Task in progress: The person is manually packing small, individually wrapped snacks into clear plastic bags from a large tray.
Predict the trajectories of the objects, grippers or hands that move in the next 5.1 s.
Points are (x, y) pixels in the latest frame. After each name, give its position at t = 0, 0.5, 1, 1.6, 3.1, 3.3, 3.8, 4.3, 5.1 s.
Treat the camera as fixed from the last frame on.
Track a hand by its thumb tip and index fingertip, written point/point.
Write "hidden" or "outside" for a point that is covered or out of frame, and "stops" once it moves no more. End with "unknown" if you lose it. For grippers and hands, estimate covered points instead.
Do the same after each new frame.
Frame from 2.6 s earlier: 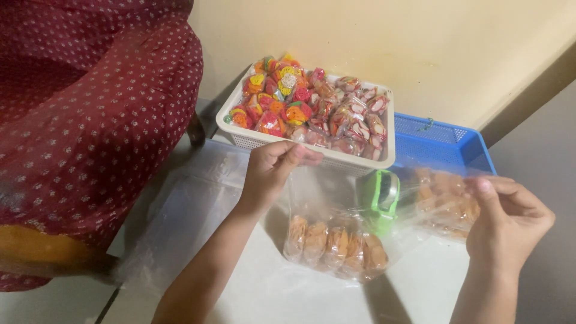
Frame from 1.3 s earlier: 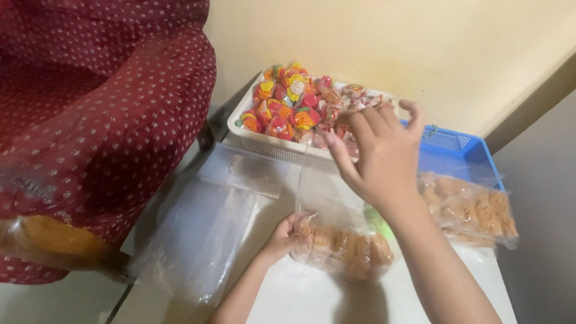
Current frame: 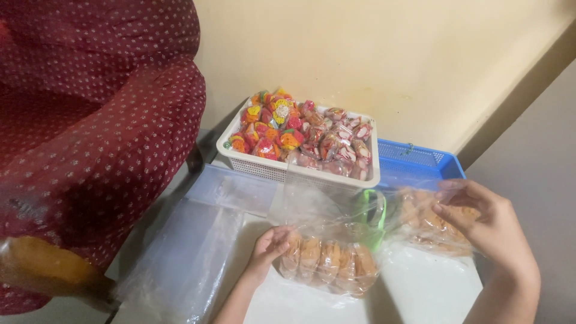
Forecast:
clear plastic bag of brown snacks: (328, 255) (329, 255) (329, 259) (329, 256) (329, 258) (329, 258) (339, 265) (344, 264) (331, 260)
left hand: (288, 244)/(289, 230) (286, 241)/(288, 226) (283, 240)/(284, 240) (290, 251)/(288, 229) (277, 240)/(283, 231) (286, 212)/(291, 208) (450, 205)/(447, 199) (447, 191)/(448, 194) (308, 255)/(302, 229)
right hand: (436, 207)/(439, 193) (435, 201)/(436, 195) (443, 197)/(444, 198) (473, 206)/(459, 207) (372, 277)/(371, 277) (371, 273)/(374, 273) (373, 271)/(371, 273) (378, 271)/(375, 270) (387, 263)/(390, 255)

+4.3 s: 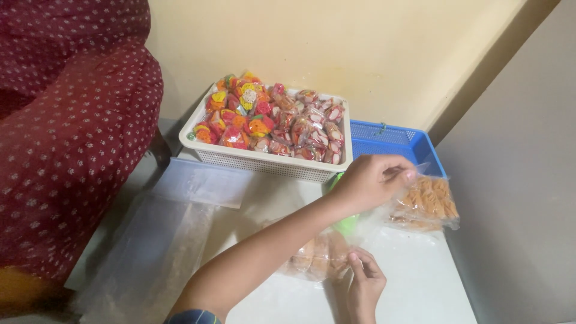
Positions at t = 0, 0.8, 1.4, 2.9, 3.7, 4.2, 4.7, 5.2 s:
clear plastic bag of brown snacks: (315, 255) (304, 250) (305, 251) (305, 249) (299, 250) (299, 250) (303, 250) (305, 248)
left hand: (411, 175)/(413, 178) (279, 248)/(273, 221) (281, 245)/(273, 222) (281, 246)/(269, 219) (278, 248)/(267, 221) stops
right hand: (351, 256)/(348, 256) (360, 248)/(363, 240) (358, 248)/(358, 247) (353, 263)/(355, 257) (441, 160)/(419, 150) (427, 139)/(416, 179) (362, 250)/(386, 219) (346, 254)/(351, 233)

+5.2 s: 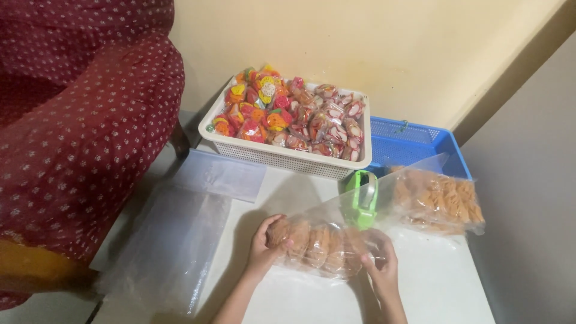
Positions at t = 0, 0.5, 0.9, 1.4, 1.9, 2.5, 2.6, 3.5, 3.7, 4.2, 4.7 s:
left hand: (291, 241)/(282, 217) (291, 241)/(282, 217) (288, 227)/(289, 206) (347, 213)/(349, 201) (342, 201)/(353, 201) (332, 199)/(332, 214) (332, 198)/(334, 217) (288, 232)/(287, 228) (286, 230)/(287, 223) (286, 239)/(285, 216) (285, 244)/(282, 223)
right hand: (362, 254)/(368, 232) (375, 250)/(372, 255) (369, 249)/(379, 242) (367, 248)/(367, 244) (365, 247)/(366, 254) (365, 254)/(365, 255) (367, 256)/(365, 256) (362, 259)/(365, 260) (360, 256)/(364, 259) (374, 253)/(375, 253) (313, 205)/(312, 205)

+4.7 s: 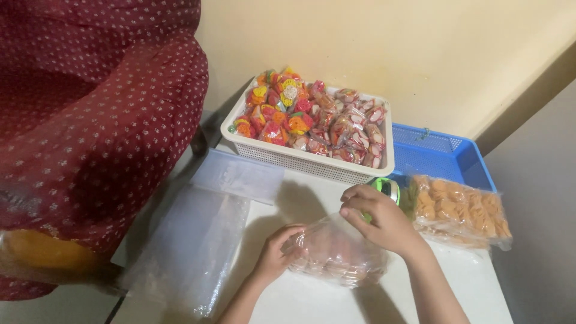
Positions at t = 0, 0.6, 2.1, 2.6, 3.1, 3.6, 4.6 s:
left hand: (307, 249)/(305, 228) (307, 249)/(306, 232) (299, 239)/(300, 241) (297, 237)/(300, 239) (287, 238)/(296, 221) (329, 230)/(332, 211) (306, 232)/(311, 241)
right hand: (342, 212)/(339, 212) (327, 224)/(348, 229) (383, 263)/(383, 257) (394, 265)/(392, 258) (355, 234)/(362, 219) (361, 233)/(365, 216) (369, 242)/(365, 247)

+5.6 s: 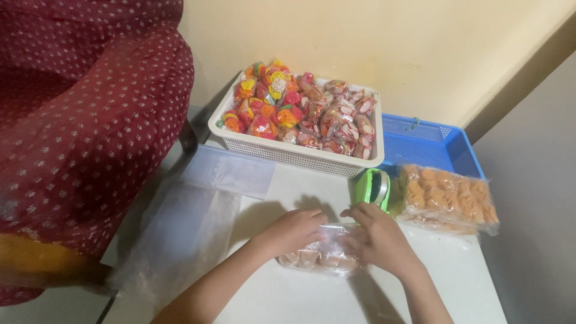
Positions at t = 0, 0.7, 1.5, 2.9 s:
left hand: (322, 236)/(318, 230) (303, 226)/(310, 239) (318, 244)/(332, 236) (315, 252)/(327, 250)
right hand: (338, 239)/(341, 217) (358, 241)/(349, 246) (351, 254)/(346, 242) (351, 254)/(346, 242)

